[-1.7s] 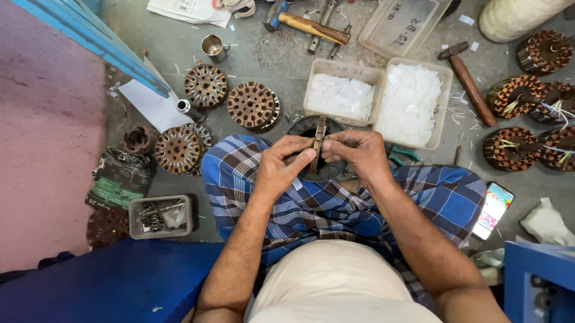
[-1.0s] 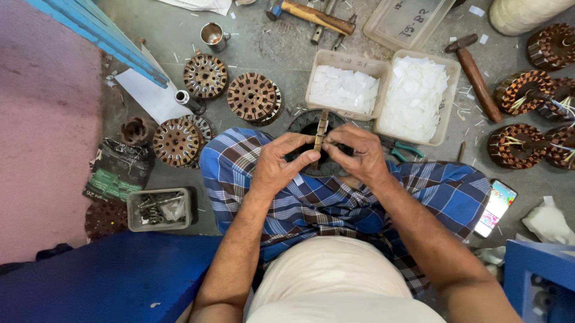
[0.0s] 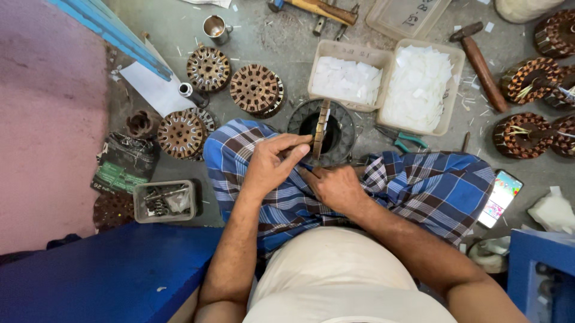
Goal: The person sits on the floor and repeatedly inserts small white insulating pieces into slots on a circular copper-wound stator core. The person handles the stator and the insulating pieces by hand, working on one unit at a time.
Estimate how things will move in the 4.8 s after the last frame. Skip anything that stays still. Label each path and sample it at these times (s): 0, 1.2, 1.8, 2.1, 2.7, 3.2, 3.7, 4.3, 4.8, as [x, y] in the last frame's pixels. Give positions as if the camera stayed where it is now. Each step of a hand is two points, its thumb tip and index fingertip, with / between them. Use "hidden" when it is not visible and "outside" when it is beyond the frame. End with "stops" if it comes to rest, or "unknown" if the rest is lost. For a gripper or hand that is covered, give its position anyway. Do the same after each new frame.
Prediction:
small white insulating piece: hidden [330, 178] [326, 136] [323, 134] [324, 134] [320, 136] hidden hidden hidden
left hand: [307, 147]/[309, 136] [326, 176]/[325, 174] [325, 155]/[311, 136] [320, 151]/[316, 134] [320, 152]/[314, 131] [317, 149]/[312, 134] [319, 152]/[313, 138] [323, 155]/[309, 138] [323, 148]/[311, 133]
right hand: [308, 179]/[300, 169] [332, 176]/[334, 173] [330, 143]/[331, 133] [327, 141]/[327, 131] [327, 139]/[328, 128] [325, 137]/[324, 132] [326, 144]/[327, 134] [404, 110]/[409, 101] [408, 109]/[413, 106]

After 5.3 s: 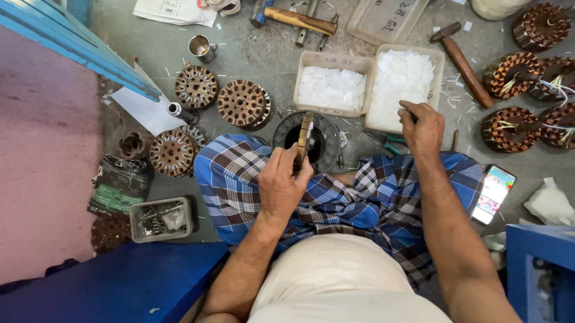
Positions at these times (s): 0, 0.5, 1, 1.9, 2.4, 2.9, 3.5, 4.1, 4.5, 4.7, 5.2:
small white insulating piece: hidden hidden [334, 153] [313, 180] [310, 143] [309, 142] hidden hidden hidden hidden hidden
left hand: [306, 158]/[299, 149] [314, 163]/[296, 146] [306, 162]/[299, 158] [310, 177]/[309, 177] [302, 162]/[294, 143] [305, 162]/[300, 144] [304, 164]/[300, 146] [304, 165]/[299, 144] [301, 165]/[296, 144] [303, 163]/[295, 141] [304, 159]/[295, 143]
right hand: [401, 112]/[402, 103] [380, 125]/[383, 119] [343, 156]/[339, 151] [321, 182]/[319, 176] [318, 148]/[316, 139] [314, 145]/[314, 141] [314, 147]/[313, 141] [314, 151]/[313, 144] [312, 152]/[312, 144] [319, 153]/[316, 142] [393, 116]/[398, 104]

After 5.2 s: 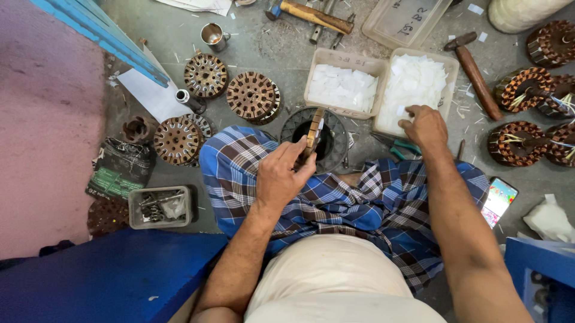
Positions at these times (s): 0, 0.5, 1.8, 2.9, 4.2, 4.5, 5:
left hand: [313, 157]/[305, 140] [312, 159]/[304, 139] [308, 135]/[314, 124] [303, 141]/[285, 105] [295, 145]/[295, 132] [314, 158]/[315, 155] [347, 165]/[352, 161]
right hand: [400, 122]/[406, 110] [401, 122]/[407, 114] [324, 130]/[328, 123] [322, 134]/[326, 128] [416, 112]/[427, 97] [407, 111]/[407, 107] [370, 159]/[369, 153]

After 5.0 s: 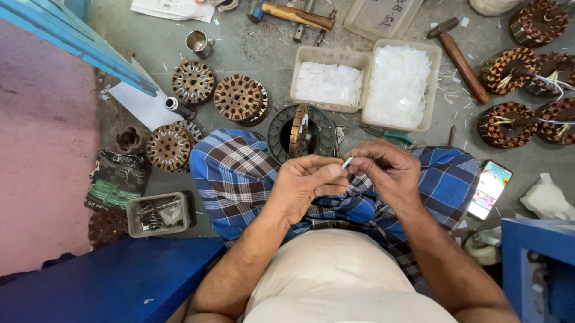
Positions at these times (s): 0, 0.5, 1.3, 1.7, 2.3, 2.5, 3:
small white insulating piece: [347, 163] [343, 161] [325, 181] [314, 172] [303, 134] stops
left hand: [333, 166]/[339, 161] [339, 166]/[338, 160] [321, 179]/[320, 175] [307, 172]/[304, 170] [300, 152]/[294, 136] [300, 150]/[292, 136] [298, 147]/[293, 133]
right hand: [357, 158]/[355, 153] [380, 149]/[382, 142] [329, 177]/[329, 174] [317, 180]/[314, 167] [308, 137]/[308, 130] stops

